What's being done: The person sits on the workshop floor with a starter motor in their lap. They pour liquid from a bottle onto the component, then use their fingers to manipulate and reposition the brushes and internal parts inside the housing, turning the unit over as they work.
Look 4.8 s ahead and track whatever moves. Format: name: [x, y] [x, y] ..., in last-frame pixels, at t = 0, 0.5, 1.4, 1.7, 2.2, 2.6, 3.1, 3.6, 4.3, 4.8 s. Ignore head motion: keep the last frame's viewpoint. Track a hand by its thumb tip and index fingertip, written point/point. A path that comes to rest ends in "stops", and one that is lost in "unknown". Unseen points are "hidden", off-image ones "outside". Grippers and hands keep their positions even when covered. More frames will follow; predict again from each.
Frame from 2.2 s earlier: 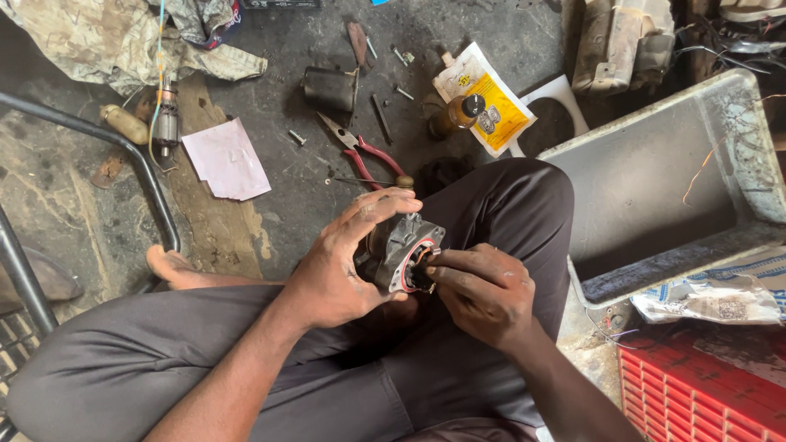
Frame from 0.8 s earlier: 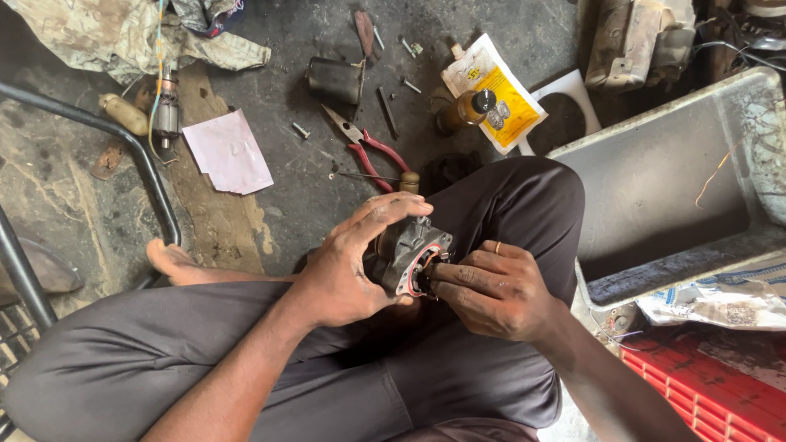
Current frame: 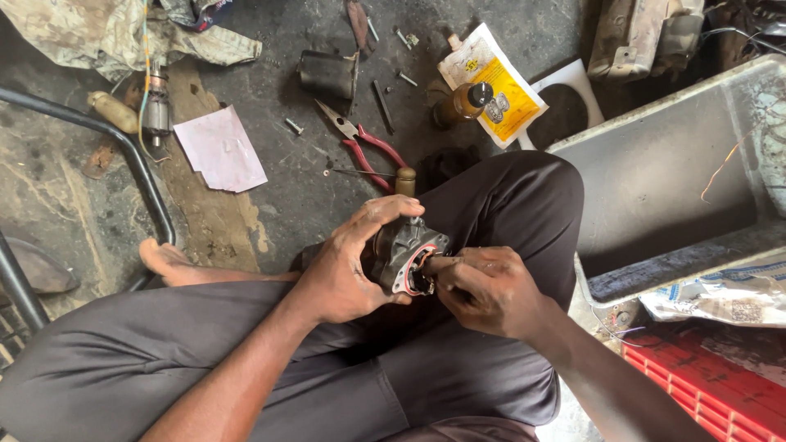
grey metal starter motor housing with red seal ring: [404, 255] [409, 266] [411, 271] [409, 266] [393, 252] stops
left hand: [412, 301]/[417, 211] [419, 304]/[428, 222] [414, 309]/[437, 231] [420, 309]/[428, 219] [396, 307]/[401, 194] [392, 310]/[393, 201] [393, 314]/[393, 203] [394, 297]/[393, 231] [395, 302]/[388, 272] [394, 304]/[391, 270]
right hand: [439, 286]/[450, 286] [442, 295]/[454, 294] [449, 304]/[461, 305] [457, 296]/[463, 293] [430, 280]/[427, 268] [429, 281]/[423, 268] [430, 286]/[419, 271] [421, 276]/[418, 266] [412, 285]/[422, 278] [418, 288]/[413, 266]

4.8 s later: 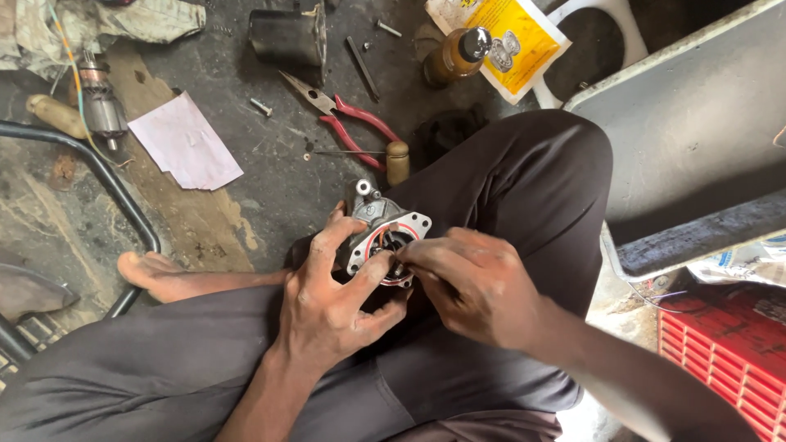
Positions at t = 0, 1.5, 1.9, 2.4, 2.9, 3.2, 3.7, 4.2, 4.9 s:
grey metal starter motor housing with red seal ring: [383, 237] [370, 251] [372, 249] [375, 242] [377, 240] stops
right hand: [419, 273]/[409, 252] [407, 287]/[408, 231] [412, 283]/[408, 230] [414, 275]/[410, 227] [417, 273]/[413, 223] [417, 272]/[413, 223] [416, 273]/[411, 225] [413, 272]/[411, 224] [409, 264]/[396, 234]

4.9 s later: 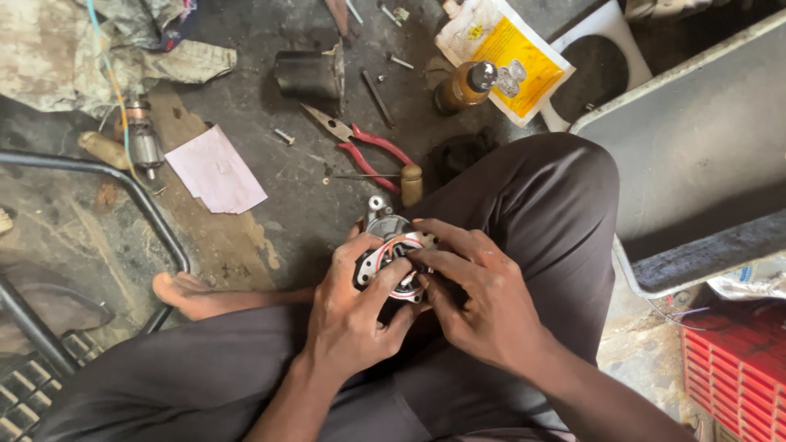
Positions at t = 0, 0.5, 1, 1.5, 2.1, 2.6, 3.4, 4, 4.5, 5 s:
grey metal starter motor housing with red seal ring: [394, 253] [404, 253] [407, 254] [411, 250] [419, 240] [417, 242] [345, 247] [294, 244] [226, 248] [213, 301]
left hand: [413, 302]/[407, 258] [413, 300]/[397, 252] [422, 294]/[419, 254] [419, 272]/[437, 259] [424, 272]/[444, 253] [417, 256]/[410, 217] [370, 297]/[385, 246] [304, 274]/[319, 231] [246, 256]/[245, 233] [256, 309]/[197, 287]
right hand: [428, 281]/[416, 253] [433, 284]/[431, 260] [439, 305]/[443, 294] [440, 278]/[450, 259] [441, 267]/[452, 253] [449, 267]/[453, 258] [391, 201]/[331, 209] [323, 208]/[287, 205] [314, 239]/[308, 206] [397, 149]/[399, 131]

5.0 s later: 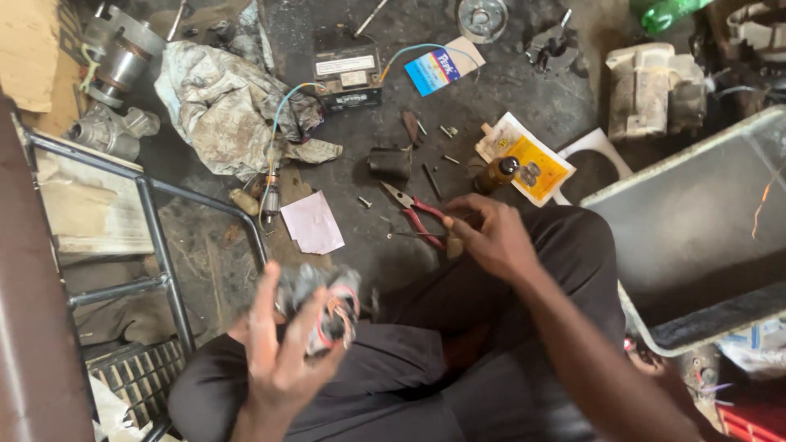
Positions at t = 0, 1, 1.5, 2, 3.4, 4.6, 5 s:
grey metal starter motor housing with red seal ring: [319, 307] [315, 320] [326, 325] [317, 325] [339, 298] stops
left hand: [343, 322]/[317, 290] [354, 337]/[306, 312] [368, 338]/[345, 332] [354, 343]/[297, 311] [368, 339]/[327, 284] [368, 324]/[329, 290] [368, 316]/[330, 280]
right hand: [449, 223]/[451, 211] [235, 251]/[244, 251] [242, 306]/[240, 303] [326, 317]/[315, 310] [517, 135]/[517, 104] [460, 240]/[469, 235] [463, 247]/[477, 228]

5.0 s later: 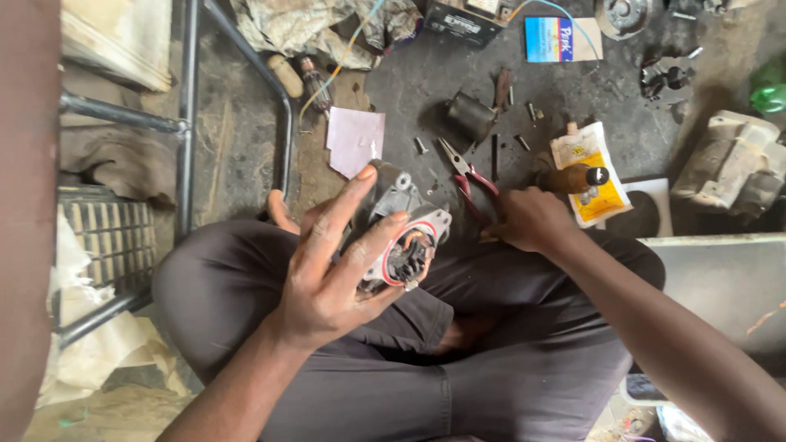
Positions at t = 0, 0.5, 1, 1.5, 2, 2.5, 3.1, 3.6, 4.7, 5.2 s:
grey metal starter motor housing with red seal ring: [395, 233] [396, 230] [391, 227] [389, 225] [383, 224] [379, 224] [377, 226] [376, 229] [345, 218] [345, 218]
thin screwdriver with wooden handle: [486, 233] [492, 226] [483, 279] [473, 266] [461, 288] [478, 282] [457, 258] [451, 261] [445, 250] [425, 251]
left hand: [409, 270]/[399, 217] [404, 268]/[400, 216] [398, 258]/[403, 220] [393, 252]/[402, 216] [382, 243]/[391, 213] [379, 238]/[390, 216] [372, 241]/[395, 222] [361, 235]/[399, 227] [368, 236]/[360, 208] [353, 233]/[362, 209]
right hand: [486, 234]/[506, 221] [494, 212]/[505, 204] [476, 290]/[455, 255] [441, 272]/[436, 249] [430, 262]/[427, 264] [436, 259]/[437, 250] [418, 246]/[413, 243] [410, 243]/[400, 248] [378, 238]/[373, 224] [359, 243]/[365, 224]

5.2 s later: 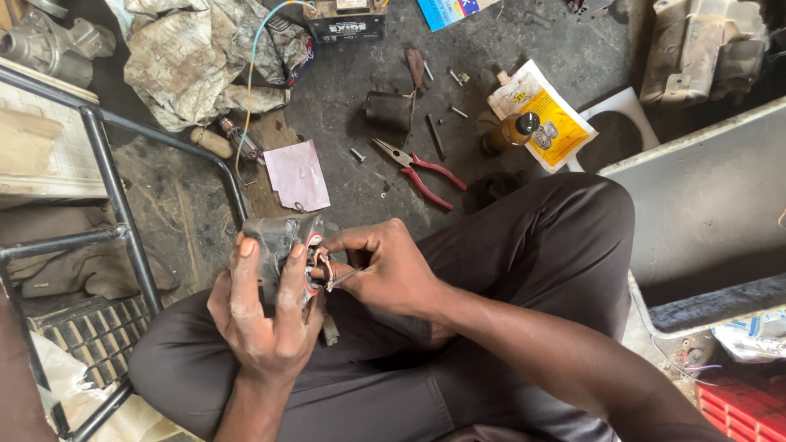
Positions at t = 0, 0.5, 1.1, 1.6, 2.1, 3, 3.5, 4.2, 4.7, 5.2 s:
grey metal starter motor housing with red seal ring: [286, 258] [287, 256] [299, 254] [301, 165] [311, 178] [309, 191] [307, 191] [308, 190] [304, 193] [302, 193]
thin screwdriver with wooden handle: [359, 266] [365, 269] [397, 186] [408, 188] [421, 206] stops
left hand: [304, 267]/[294, 246] [309, 265]/[290, 245] [324, 278]/[276, 234] [314, 202]/[283, 140] [329, 206]/[295, 157] [315, 215]/[301, 171] [311, 219]/[296, 168] [311, 220]/[297, 172] [308, 224]/[295, 173] [307, 224]/[291, 178]
right hand: [316, 272]/[319, 252] [347, 261]/[346, 251] [390, 187]/[389, 175] [402, 178]/[400, 172] [404, 171]/[409, 160] [333, 198]/[321, 187] [324, 199]/[320, 195] [320, 200]/[318, 196] [319, 200]/[312, 195] [313, 200]/[307, 196]

